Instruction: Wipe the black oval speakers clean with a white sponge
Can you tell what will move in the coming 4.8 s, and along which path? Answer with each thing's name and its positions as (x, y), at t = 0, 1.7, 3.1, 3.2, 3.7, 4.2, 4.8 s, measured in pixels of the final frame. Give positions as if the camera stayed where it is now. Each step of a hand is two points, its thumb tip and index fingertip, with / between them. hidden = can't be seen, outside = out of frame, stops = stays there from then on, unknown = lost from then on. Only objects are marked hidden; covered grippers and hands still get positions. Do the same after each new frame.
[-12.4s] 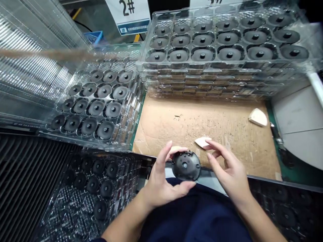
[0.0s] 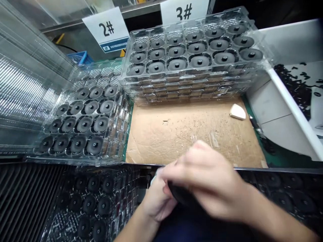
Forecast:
black oval speaker: hidden hidden hidden (179, 177) (186, 167) (184, 172) (181, 178)
white wedge sponge: (159, 175) (184, 164) (180, 163) (199, 156) (216, 148) (177, 175) (203, 155)
right hand: (182, 172)/(165, 172) (215, 164)/(191, 166) (197, 169)/(178, 166) (201, 159)/(189, 152) (213, 155)/(205, 142) (199, 177)/(182, 168) (203, 153)/(195, 147)

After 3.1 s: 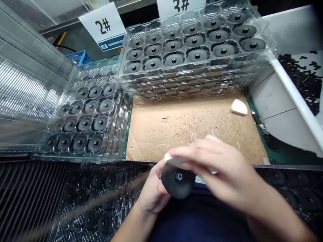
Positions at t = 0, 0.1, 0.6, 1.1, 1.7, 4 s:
black oval speaker: hidden (173, 174) (180, 164) (178, 169) (174, 175) (176, 172)
white wedge sponge: (174, 160) (195, 152) (214, 145) (172, 171) (200, 152) (178, 186)
right hand: (189, 166)/(170, 163) (197, 156)/(184, 148) (209, 152)/(201, 138) (192, 174)/(174, 165) (200, 150)/(192, 144) (189, 186)/(170, 184)

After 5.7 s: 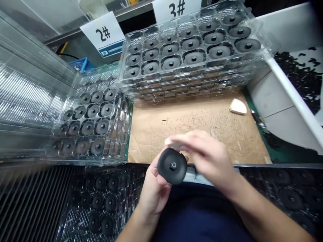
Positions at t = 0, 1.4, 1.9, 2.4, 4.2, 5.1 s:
black oval speaker: (172, 166) (178, 174) (176, 172) (171, 175) (173, 181) (172, 181)
white wedge sponge: (174, 144) hidden (200, 144) (156, 158) (152, 163) (181, 162)
left hand: (166, 174)/(168, 148) (169, 180)/(179, 154) (162, 181)/(177, 152) (169, 173)/(175, 151) (164, 178)/(177, 154) (154, 201)/(172, 158)
right hand: (184, 149)/(169, 147) (185, 160)/(166, 164) (200, 145)/(194, 139) (179, 161)/(163, 157) (174, 162)/(158, 160) (189, 168)/(181, 162)

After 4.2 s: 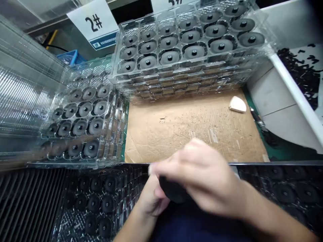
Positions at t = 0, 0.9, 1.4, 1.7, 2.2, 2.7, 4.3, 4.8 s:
black oval speaker: (175, 188) (174, 189) (183, 194) (177, 170) (174, 176) (178, 181) (180, 182) hidden
white wedge sponge: (152, 170) (186, 171) (211, 171) (154, 189) (198, 150) (196, 153) (192, 172) (158, 167)
left hand: (166, 185)/(178, 156) (156, 214)/(173, 162) (163, 221)/(178, 162) (172, 187)/(177, 176) (158, 187)/(177, 154) (166, 193)/(180, 156) (171, 195)/(178, 159) unknown
right hand: (177, 169)/(159, 166) (189, 169)/(180, 163) (210, 183)/(196, 163) (171, 197)/(154, 182) (198, 150)/(192, 143) (198, 153)/(192, 146) (198, 183)/(180, 172) (176, 168)/(158, 165)

